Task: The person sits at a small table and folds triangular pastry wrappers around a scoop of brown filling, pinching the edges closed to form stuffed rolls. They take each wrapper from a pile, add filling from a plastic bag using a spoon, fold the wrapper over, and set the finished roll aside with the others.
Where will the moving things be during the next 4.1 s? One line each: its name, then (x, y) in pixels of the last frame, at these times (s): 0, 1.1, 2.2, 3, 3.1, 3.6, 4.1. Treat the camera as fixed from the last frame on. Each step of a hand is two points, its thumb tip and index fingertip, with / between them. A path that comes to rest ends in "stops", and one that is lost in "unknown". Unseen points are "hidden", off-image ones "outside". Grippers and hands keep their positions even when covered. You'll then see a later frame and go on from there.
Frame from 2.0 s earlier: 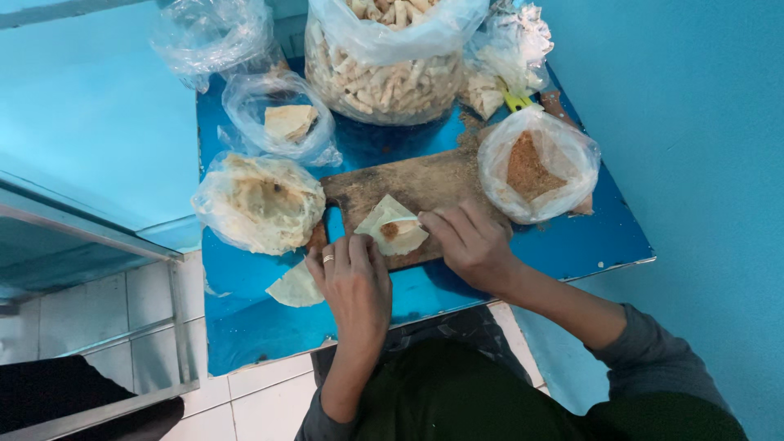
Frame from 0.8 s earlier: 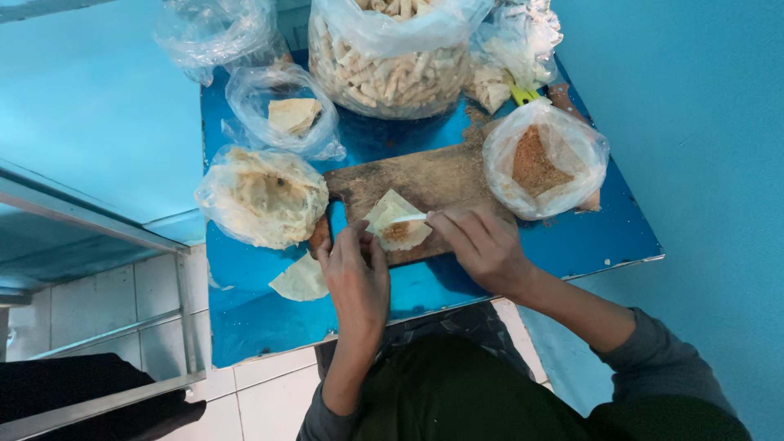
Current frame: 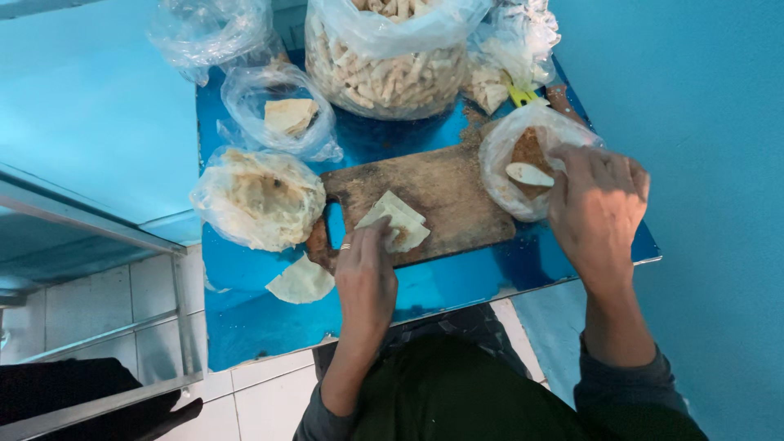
left hand: (381, 245)/(385, 220) (396, 238)/(392, 230) (389, 227)/(385, 220) stops
right hand: (561, 172)/(560, 153) (418, 226)/(424, 209) (400, 220)/(398, 201) (403, 218)/(402, 211) stops

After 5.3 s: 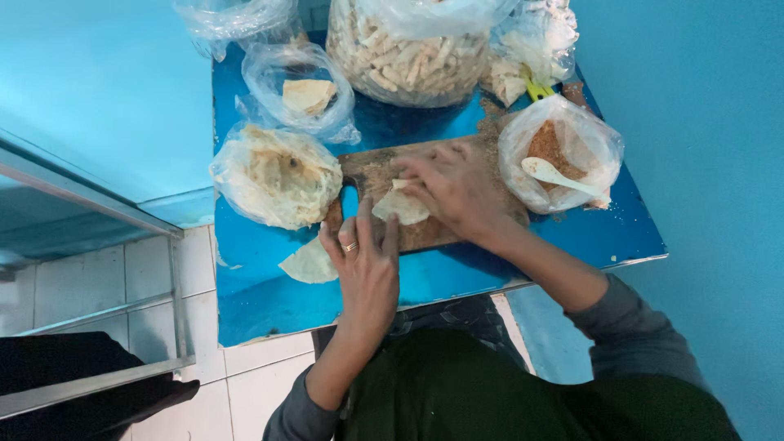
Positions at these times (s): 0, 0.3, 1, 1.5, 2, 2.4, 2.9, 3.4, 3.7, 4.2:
white plastic spoon: (559, 179) (559, 179) (559, 179) (559, 179) (559, 179) (559, 179) (555, 177) (564, 165) (542, 170) (562, 154)
triangular pastry wrapper: (402, 185) (420, 192) (420, 278) (424, 285) (377, 158) hidden hidden hidden hidden hidden
left hand: (383, 247)/(387, 217) (383, 247)/(391, 212) (419, 290)/(426, 275) (416, 300)/(421, 287) (364, 181)/(353, 159) unknown
right hand: (409, 184)/(404, 154) (434, 196)/(439, 137) (442, 286)/(450, 191) (449, 266)/(473, 213) (581, 170)/(624, 156) (558, 177)/(573, 165) (544, 173)/(550, 157) (582, 175)/(572, 161) (556, 163)/(553, 156) (575, 148)/(572, 141)

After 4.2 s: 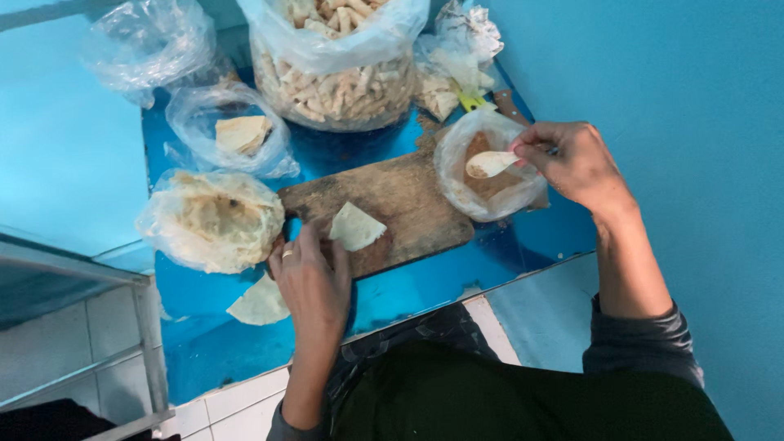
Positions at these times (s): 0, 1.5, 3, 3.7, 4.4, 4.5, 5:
white plastic spoon: (503, 159) (475, 146) (365, 215) (509, 163) (491, 172) stops
left hand: (336, 241)/(324, 226) (335, 240)/(332, 235) (342, 237)/(338, 231) (343, 237)/(341, 223) (351, 240)/(347, 211) (355, 238)/(352, 220) (358, 237)/(356, 219)
right hand: (515, 151)/(513, 145) (493, 166)/(487, 155) (396, 231)/(375, 210) (526, 163)/(518, 152) (388, 221)/(396, 212) (389, 219)/(396, 206) (387, 209)/(391, 186)

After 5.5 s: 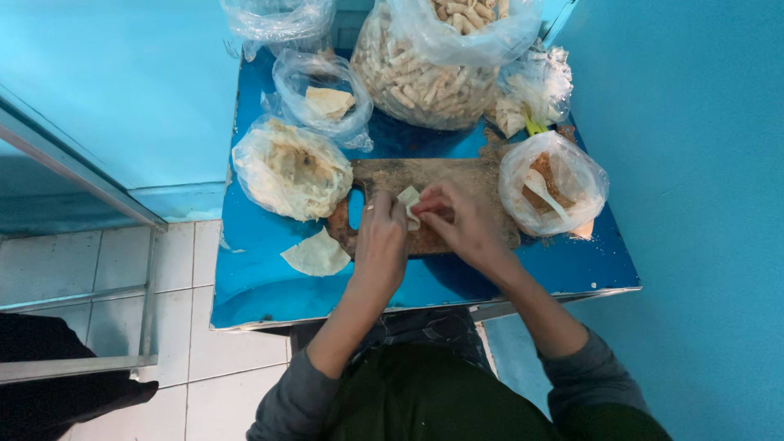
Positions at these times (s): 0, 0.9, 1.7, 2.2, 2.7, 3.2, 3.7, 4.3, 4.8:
triangular pastry wrapper: (410, 206) (404, 202) (406, 205) (404, 199) (401, 200) (403, 200) (398, 216) (399, 211) (401, 202)
left hand: (397, 229)/(400, 214) (396, 206)/(396, 201) (392, 212)/(401, 201) (394, 211)/(398, 208) (393, 219)/(397, 206) (395, 210)/(397, 204) (389, 231)/(392, 221) (389, 221)/(397, 205) (296, 246)/(268, 201)
right hand: (423, 217)/(424, 197) (411, 210)/(409, 207) (412, 206)/(417, 196) (413, 225)/(411, 213) (407, 215)/(413, 204) (406, 218)/(410, 207) (404, 228)/(412, 217) (406, 215)/(408, 202) (402, 188)/(405, 184)

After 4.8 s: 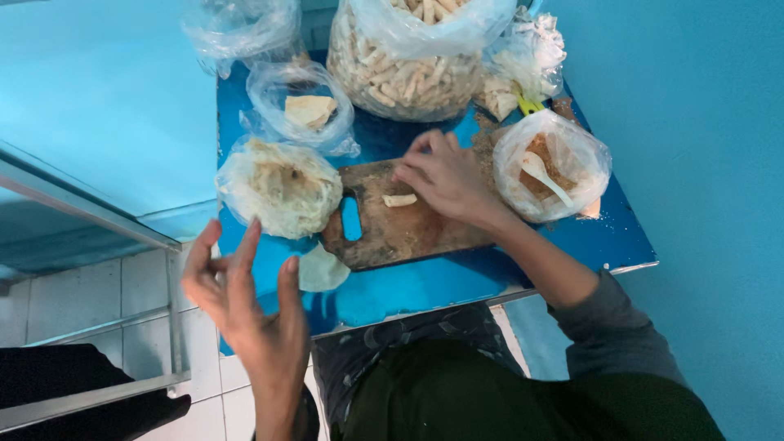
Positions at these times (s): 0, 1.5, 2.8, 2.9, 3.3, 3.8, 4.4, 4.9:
triangular pastry wrapper: (399, 200) (416, 289) (407, 261) (408, 259) (404, 251) (414, 252) (414, 237) (404, 223)
left hand: (294, 262)/(259, 223) (404, 297)/(405, 282) (403, 263)/(405, 245) (404, 261)/(406, 243) (399, 254)/(398, 237) (400, 250)/(408, 246) (407, 244)/(398, 216) (388, 229)/(377, 196)
right hand: (398, 185)/(401, 180) (440, 279)/(431, 277) (457, 211)/(457, 198) (449, 229)/(446, 208) (436, 257)/(429, 237) (431, 240)/(430, 197) (434, 229)/(441, 184) (423, 216)/(434, 160)

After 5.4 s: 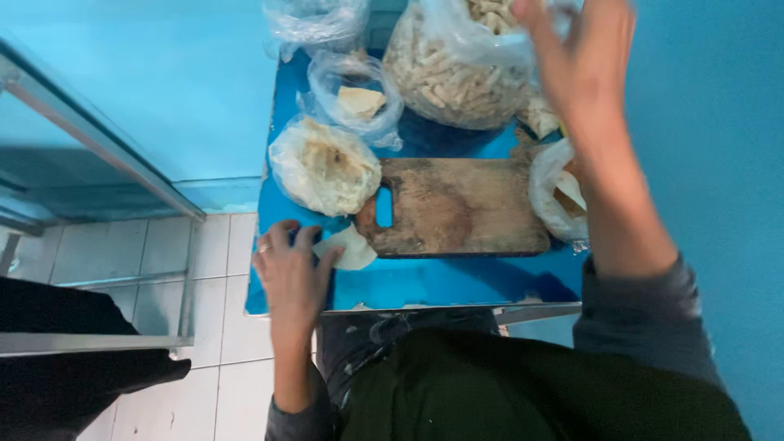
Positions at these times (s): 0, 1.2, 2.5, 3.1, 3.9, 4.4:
triangular pastry wrapper: (348, 249) (434, 221) stops
left hand: (333, 247)/(316, 236) (400, 234)/(405, 212) (414, 227)/(401, 217) (402, 229)/(389, 222) (386, 231)/(378, 227) (391, 228)/(383, 206)
right hand: (535, 9)/outside (458, 164)/(438, 137) (458, 205)/(436, 196) (562, 211)/(570, 194) (577, 219)/(569, 196) (578, 216)/(560, 205)

